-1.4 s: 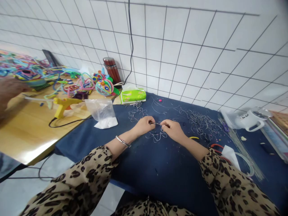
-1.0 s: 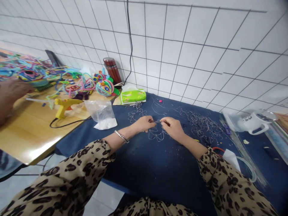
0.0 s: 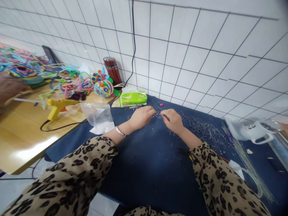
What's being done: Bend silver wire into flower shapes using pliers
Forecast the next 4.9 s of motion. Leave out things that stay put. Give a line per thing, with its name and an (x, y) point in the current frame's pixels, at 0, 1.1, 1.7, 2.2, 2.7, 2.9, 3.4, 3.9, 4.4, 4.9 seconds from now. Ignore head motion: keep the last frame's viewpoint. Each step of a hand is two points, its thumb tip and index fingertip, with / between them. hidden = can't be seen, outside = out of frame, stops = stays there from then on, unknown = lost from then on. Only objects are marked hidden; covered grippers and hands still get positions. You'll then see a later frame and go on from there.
silver wire flower: (158, 115) (155, 134) (151, 136) stops
silver wire flower: (137, 119) (137, 119) (137, 119) (137, 119) (137, 119) (137, 119) (140, 121) (139, 121) (140, 125) (141, 125)
left hand: (152, 117)/(156, 117) (147, 140)/(156, 137) (151, 136)/(156, 127) (150, 137)/(154, 128) (132, 115)/(131, 113) (132, 113)/(131, 113) (137, 115)/(135, 113) (137, 115)/(136, 115) (138, 116)/(140, 117) (137, 115)/(138, 116)
right hand: (164, 118)/(160, 116) (161, 140)/(156, 138) (156, 135)/(151, 125) (153, 137)/(152, 126) unknown

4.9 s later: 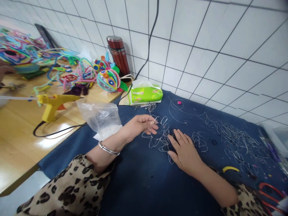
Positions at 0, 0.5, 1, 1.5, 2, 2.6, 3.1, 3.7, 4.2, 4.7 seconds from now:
silver wire flower: (156, 132) (147, 122) (149, 125) (151, 128) (147, 126) (147, 126) (147, 126) (147, 126) (147, 126) (145, 127)
left hand: (155, 122)/(156, 122) (150, 130)/(155, 126) (157, 135)/(159, 131) (158, 142)/(160, 124) (152, 139)/(154, 132) (143, 129)/(147, 124) (142, 131)/(150, 124) (137, 132)/(148, 126) (137, 128)/(144, 121) (135, 136)/(144, 133)
right hand: (169, 151)/(168, 136) (170, 151)/(168, 136) (170, 151)/(169, 136) (171, 153)/(169, 137) (175, 155)/(173, 139) (174, 156)/(173, 139) (171, 132)/(173, 134) (166, 131)/(167, 130) (164, 131)/(165, 129) (169, 126)/(167, 124)

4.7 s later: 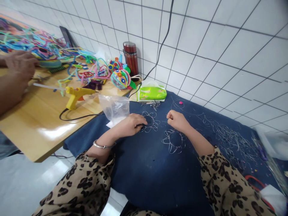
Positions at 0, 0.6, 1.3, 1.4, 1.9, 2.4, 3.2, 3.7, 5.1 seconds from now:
short silver wire piece: (164, 121) (161, 168) (160, 170) (160, 170) hidden hidden hidden hidden hidden
left hand: (142, 126)/(149, 125) (131, 119)/(137, 120) (139, 120)/(142, 119) (139, 120)/(144, 116) (139, 119)/(146, 116) (139, 119)/(146, 116) (139, 119)/(145, 116) (139, 119)/(145, 116) (141, 127)/(145, 116)
right hand: (171, 121)/(168, 119) (170, 163)/(164, 163) (168, 166)/(161, 165) (168, 166)/(161, 165) (177, 144)/(166, 138) (158, 117)/(152, 114) (162, 122)/(154, 122) (161, 124)/(152, 123) (158, 130)/(149, 129)

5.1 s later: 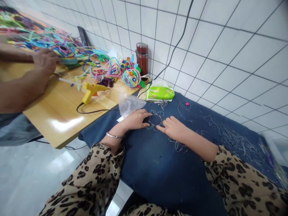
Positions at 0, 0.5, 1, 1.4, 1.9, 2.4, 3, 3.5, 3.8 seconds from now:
left hand: (149, 124)/(154, 115) (150, 119)/(153, 114) (150, 118)/(152, 115) (153, 118)/(156, 113) (162, 130)/(166, 119) (164, 130)/(167, 120) (179, 144)/(180, 138) (188, 127)/(186, 124) (190, 127)/(189, 125)
right hand: (166, 129)/(157, 127) (181, 116)/(174, 113) (187, 119)/(182, 120) (193, 131)/(190, 127) (233, 176)/(226, 168) (241, 194)/(231, 179) (232, 187)/(227, 175) (234, 188)/(228, 177) (236, 189)/(229, 181)

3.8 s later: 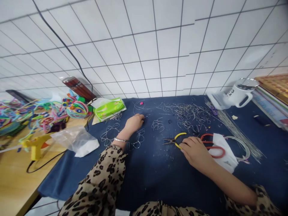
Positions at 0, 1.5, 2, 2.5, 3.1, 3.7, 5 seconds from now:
right hand: (183, 150)/(179, 147) (196, 145)/(192, 140) (197, 145)/(195, 141) (199, 144)/(193, 137) (198, 136)/(196, 130) (184, 142)/(174, 135) (176, 151)/(173, 142)

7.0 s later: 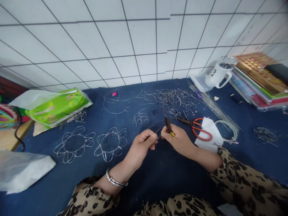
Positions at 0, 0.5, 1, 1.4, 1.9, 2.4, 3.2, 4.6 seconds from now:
yellow-handled pliers: (171, 130) (173, 139) (177, 140) (174, 134) (167, 139) (165, 134) (168, 133) (170, 133)
short silver wire piece: (158, 135) (152, 129) (153, 128) (162, 140) (158, 138) (156, 133) (132, 109) (140, 118)
left hand: (157, 135)/(157, 141) (150, 128)/(150, 135) (152, 130)/(151, 137) (158, 140)/(157, 143) (155, 137)/(157, 140) (153, 133)/(154, 137) (130, 109)/(132, 109) (137, 119)/(138, 121)
right hand: (164, 133)/(164, 135) (169, 150)/(171, 144) (182, 141)/(179, 143) (169, 138)/(172, 138) (164, 142)/(165, 143) (160, 138)/(161, 140) (163, 137)/(163, 138) (165, 139)/(164, 140)

